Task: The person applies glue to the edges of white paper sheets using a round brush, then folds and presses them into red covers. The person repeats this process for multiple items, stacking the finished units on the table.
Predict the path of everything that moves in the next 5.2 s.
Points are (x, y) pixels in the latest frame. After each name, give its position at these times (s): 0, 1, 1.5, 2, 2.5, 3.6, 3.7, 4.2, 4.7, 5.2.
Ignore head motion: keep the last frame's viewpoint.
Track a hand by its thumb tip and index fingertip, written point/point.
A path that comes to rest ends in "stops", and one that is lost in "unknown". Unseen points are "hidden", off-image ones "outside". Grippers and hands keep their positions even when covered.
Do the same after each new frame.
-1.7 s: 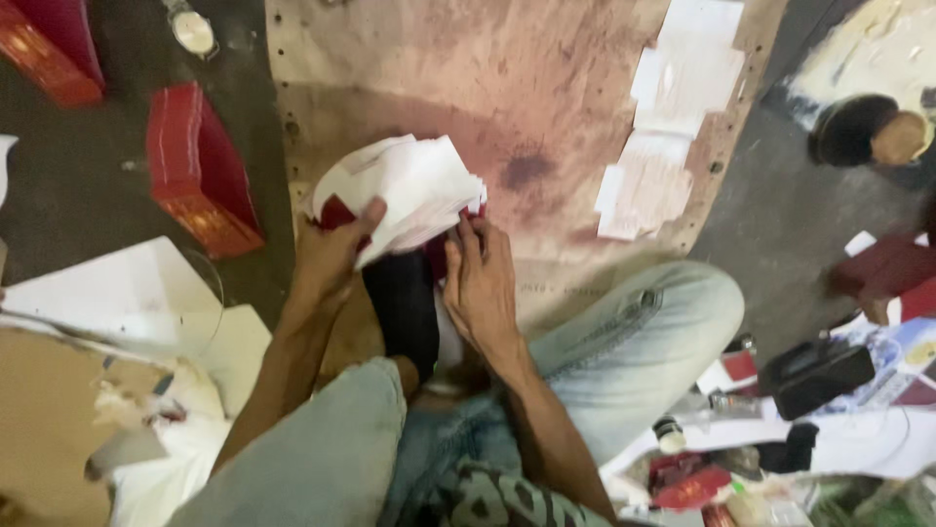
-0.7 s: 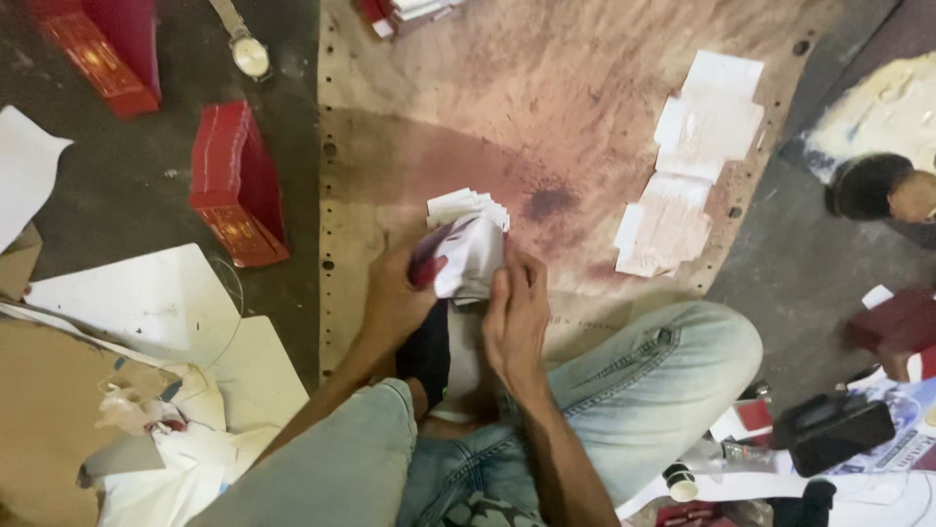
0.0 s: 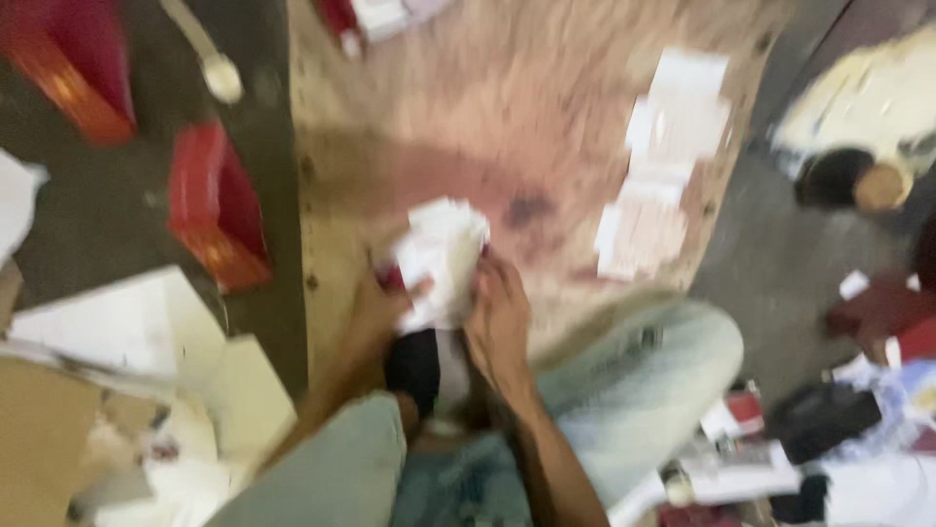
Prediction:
stack of red and white box blanks: (439, 263) (439, 259) (436, 254) (435, 251) (429, 245) (417, 246) (434, 253) (433, 250) stops
right hand: (471, 282)/(472, 255) (472, 279)/(473, 253) (470, 279)/(473, 255) (465, 276)/(472, 249) (462, 284)/(472, 252) (457, 284)/(469, 248) stops

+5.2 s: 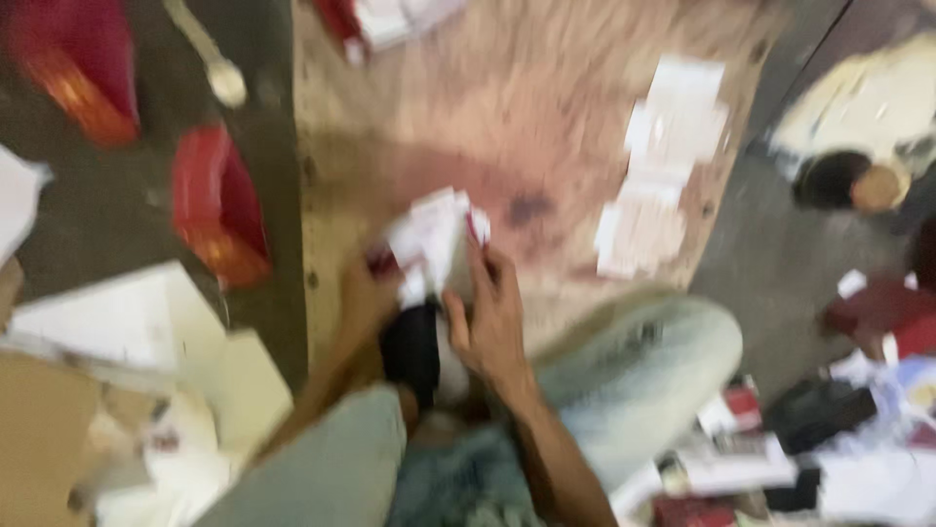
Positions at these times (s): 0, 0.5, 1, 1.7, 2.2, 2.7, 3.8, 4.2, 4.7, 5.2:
stack of red and white box blanks: (431, 247) (429, 243) (428, 242) (433, 250) (438, 247) (429, 246) (442, 244) (417, 233) (438, 242) (434, 239)
left hand: (410, 257)/(397, 230) (404, 249)/(385, 223) (404, 246)/(387, 226) (411, 250)/(392, 227) (408, 253)/(382, 232) (388, 244)/(372, 212) (407, 251)/(383, 217) (415, 250)/(404, 227) (412, 244)/(389, 230) (415, 237)/(399, 229)
right hand: (450, 288)/(467, 252) (449, 289)/(468, 253) (446, 290)/(465, 249) (452, 288)/(465, 253) (448, 288)/(461, 252) (453, 351)/(480, 292) (458, 287)/(471, 253) (455, 288)/(465, 258) (464, 280)/(470, 258) (451, 288)/(467, 249)

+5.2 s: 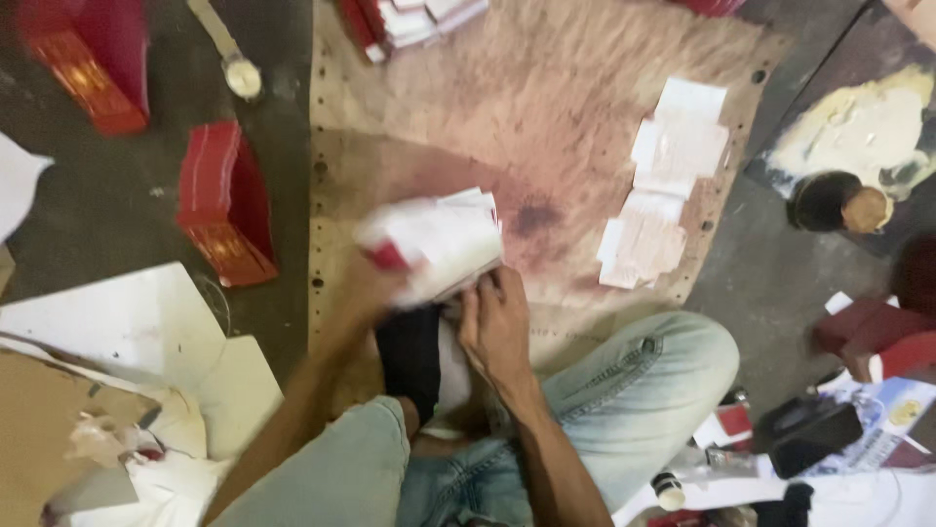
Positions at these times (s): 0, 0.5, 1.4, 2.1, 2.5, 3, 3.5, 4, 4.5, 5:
stack of red and white box blanks: (439, 244) (430, 242) (438, 241) (437, 235) (448, 241) (445, 247) (457, 241) (433, 239) (458, 239) (449, 237)
left hand: (419, 243)/(402, 234) (427, 259)/(410, 237) (400, 236)/(369, 214) (425, 243)/(402, 228) (429, 249)/(411, 228) (428, 251)/(404, 234) (420, 246)/(407, 240) (397, 238)/(383, 227) (421, 250)/(406, 237) (434, 248)/(418, 238)
right hand: (456, 293)/(474, 256) (460, 291)/(471, 256) (477, 364)/(465, 333) (460, 292)/(472, 258) (456, 291)/(466, 266) (477, 276)/(488, 262) (456, 292)/(466, 260) (458, 284)/(462, 258) (471, 286)/(470, 257) (482, 286)/(479, 257)

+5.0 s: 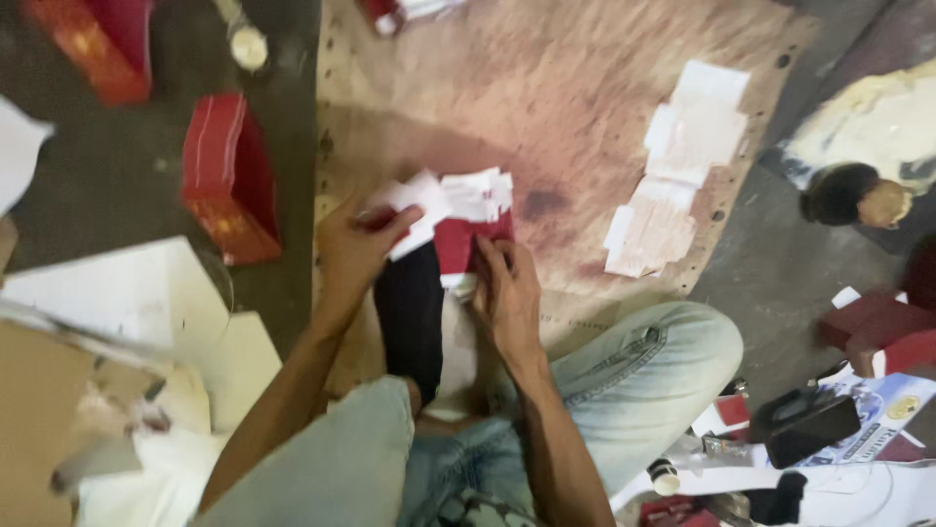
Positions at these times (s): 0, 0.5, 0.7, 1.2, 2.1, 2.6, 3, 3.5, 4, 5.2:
stack of red and white box blanks: (456, 220) (475, 218) (476, 215) (476, 222) (467, 231) (492, 206) (468, 244) (504, 227) (494, 233) (478, 217)
left hand: (440, 231)/(424, 219) (444, 244)/(449, 196) (447, 249)/(472, 199) (457, 252)/(472, 212) (458, 251)/(467, 178) (437, 218)/(425, 185) (468, 242)/(470, 231) (497, 257)/(498, 180) (501, 269)/(492, 178) (454, 228)/(447, 194)
right hand: (487, 270)/(486, 241) (475, 274)/(478, 236) (482, 283)/(471, 232) (487, 255)/(489, 214) (472, 263)/(502, 223) (495, 248)/(533, 186) (493, 241)/(502, 207) (593, 219)/(540, 168) (531, 310)/(547, 209) (486, 238)/(554, 180)

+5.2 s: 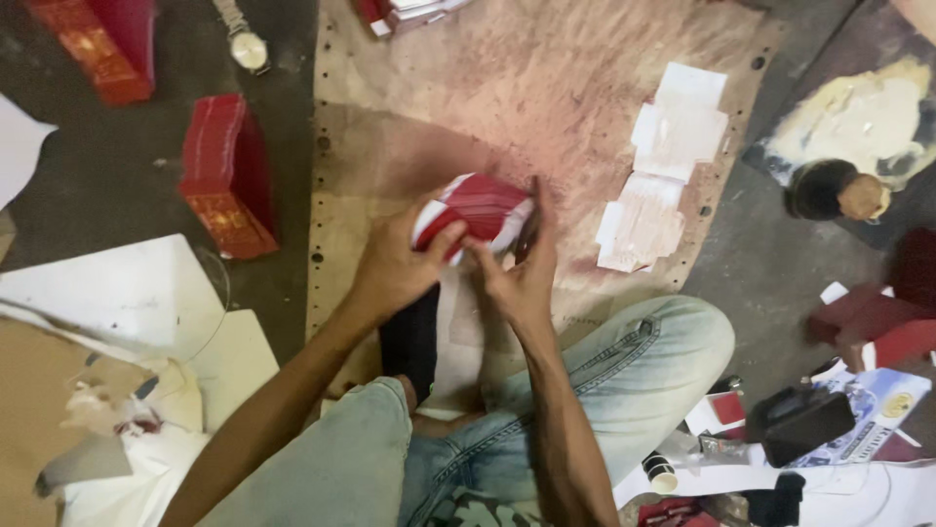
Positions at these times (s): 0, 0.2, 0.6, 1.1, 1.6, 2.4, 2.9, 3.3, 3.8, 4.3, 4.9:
stack of red and white box blanks: (472, 215) (468, 208) (461, 204) (464, 193) (468, 193) (464, 215) (446, 244) (456, 243) (444, 243) (483, 210) (483, 213)
left hand: (448, 226)/(442, 194) (458, 246)/(453, 177) (460, 235)/(423, 142) (431, 203)/(435, 157) (467, 224)/(442, 157) (455, 229)/(435, 179) (435, 223)/(440, 204) (433, 218)/(438, 214) (441, 251)/(443, 219) (475, 212)/(460, 192) (474, 208)/(457, 194)
right hand: (480, 235)/(545, 179) (468, 230)/(530, 169) (448, 240)/(530, 165) (464, 250)/(464, 211) (467, 226)/(562, 168) (457, 252)/(530, 185) (451, 264)/(497, 216) (444, 266)/(507, 220) (461, 265)/(465, 223) (526, 186)/(551, 139) (607, 176)/(559, 205)

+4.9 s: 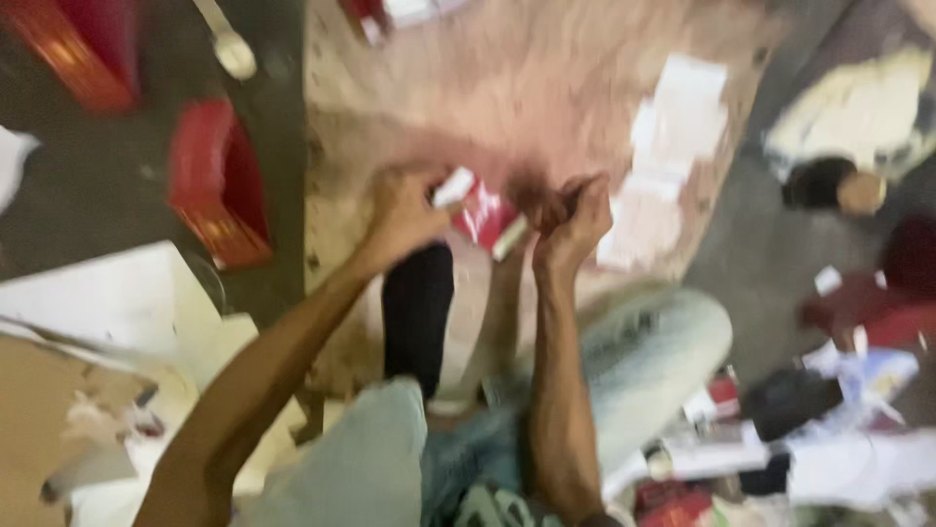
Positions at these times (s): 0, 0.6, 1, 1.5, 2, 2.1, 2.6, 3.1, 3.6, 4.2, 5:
stack of red and white box blanks: (480, 212) (448, 251) (421, 269) (118, 215) (131, 215) (123, 210) stops
stack of red box blanks with gold print: hidden outside outside outside outside outside (729, 65) (461, 217) (470, 218) (471, 243) (479, 198)
left hand: (470, 207)/(453, 192) (439, 242)/(439, 221) (428, 264)/(438, 249) (151, 231)/(145, 224) (142, 183)/(120, 172) (138, 203)/(112, 191) (359, 235)/(320, 168) (442, 245)/(455, 198) (459, 240)/(461, 204) (461, 240)/(476, 226) (441, 251)/(469, 188)
right hand: (605, 173)/(557, 202) (482, 244)/(489, 216) (447, 259)/(441, 223) (527, 114)/(591, 31) outside outside (678, 97)/(852, 4) (463, 266)/(458, 206) (469, 218)/(535, 156) (471, 250)/(485, 205) (404, 293)/(459, 201)

